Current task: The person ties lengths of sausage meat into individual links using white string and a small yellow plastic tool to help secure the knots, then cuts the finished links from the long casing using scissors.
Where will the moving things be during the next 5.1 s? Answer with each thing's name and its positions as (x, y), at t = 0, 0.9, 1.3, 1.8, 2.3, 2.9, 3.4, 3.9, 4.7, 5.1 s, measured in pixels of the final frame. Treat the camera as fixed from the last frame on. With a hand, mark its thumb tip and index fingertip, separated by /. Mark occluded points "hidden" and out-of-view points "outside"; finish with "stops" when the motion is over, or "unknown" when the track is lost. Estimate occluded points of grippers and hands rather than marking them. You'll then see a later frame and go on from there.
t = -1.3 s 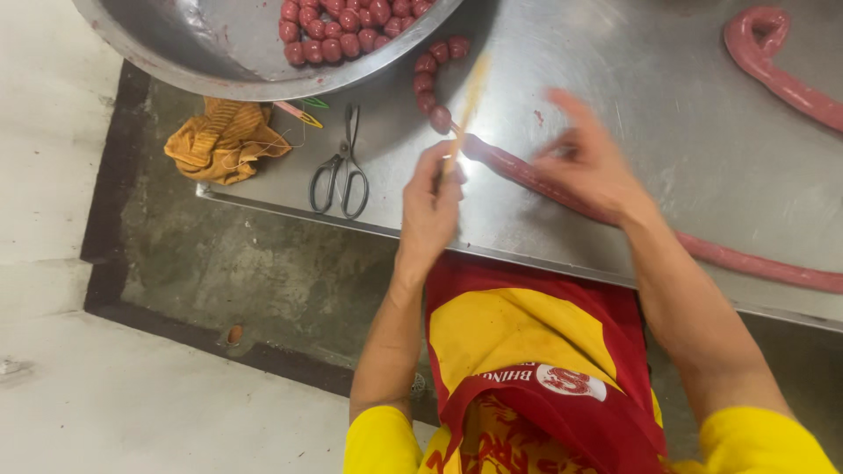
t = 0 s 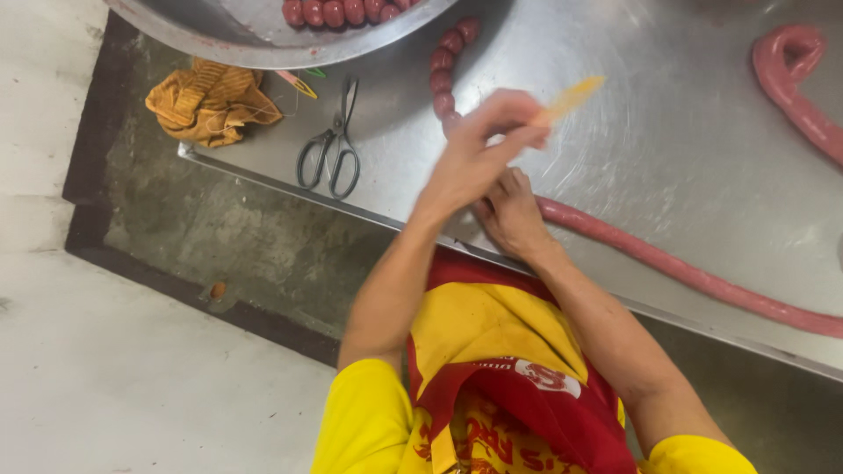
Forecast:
yellow plastic netting needle: (558, 105) (423, 111) (338, 179) (157, 390) (467, 197) (621, 174) (484, 169) (424, 279) (547, 182) (609, 170)
long partly linked red sausage: (560, 215) (553, 216) (554, 203) (560, 208) (589, 220) (585, 237) (578, 230) (572, 226) (608, 244) (599, 247)
left hand: (524, 140)/(522, 128) (438, 139)/(442, 133) (397, 199)/(409, 195) (233, 356)/(292, 333) (453, 215)/(453, 192) (585, 188)/(578, 177) (491, 191)/(487, 172) (449, 286)/(454, 275) (513, 198)/(513, 166) (563, 185)/(570, 167)
right hand: (474, 207)/(474, 176) (471, 185)/(487, 176) (468, 188)/(488, 182) (473, 182)/(483, 182) (506, 183)/(512, 164) (497, 233)/(496, 203) (499, 212)/(503, 194) (485, 208)/(501, 197) (530, 217)/(534, 198) (518, 237)/(522, 209)

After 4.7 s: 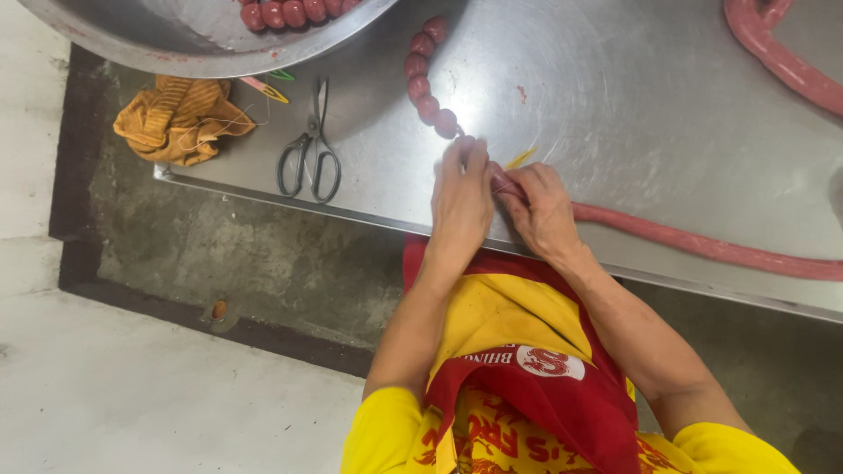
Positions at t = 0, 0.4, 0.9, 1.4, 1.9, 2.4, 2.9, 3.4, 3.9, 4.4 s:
yellow plastic netting needle: (519, 159) (579, 138) (508, 189) (472, 234) (410, 231) (548, 135) (406, 108) (435, 125) (329, 339) (395, 198)
long partly linked red sausage: (586, 213) (578, 218) (573, 215) (582, 210) (631, 229) (550, 221) (568, 219) (554, 216) (552, 212) (603, 231)
left hand: (486, 180)/(481, 147) (533, 160)/(538, 141) (487, 201)/(490, 180) (475, 245)/(481, 235) (391, 259)/(389, 247) (492, 107)/(472, 77) (423, 156)/(423, 136) (445, 154)/(446, 146) (370, 342)/(395, 319) (382, 230)/(383, 196)
right hand: (506, 197)/(507, 177) (497, 218)/(497, 189) (494, 209)/(501, 188) (491, 203)/(502, 198) (535, 214)/(547, 193) (470, 194)/(475, 176) (488, 205)/(488, 182) (467, 198)/(481, 178) (460, 198)/(476, 191) (498, 196)/(508, 186)

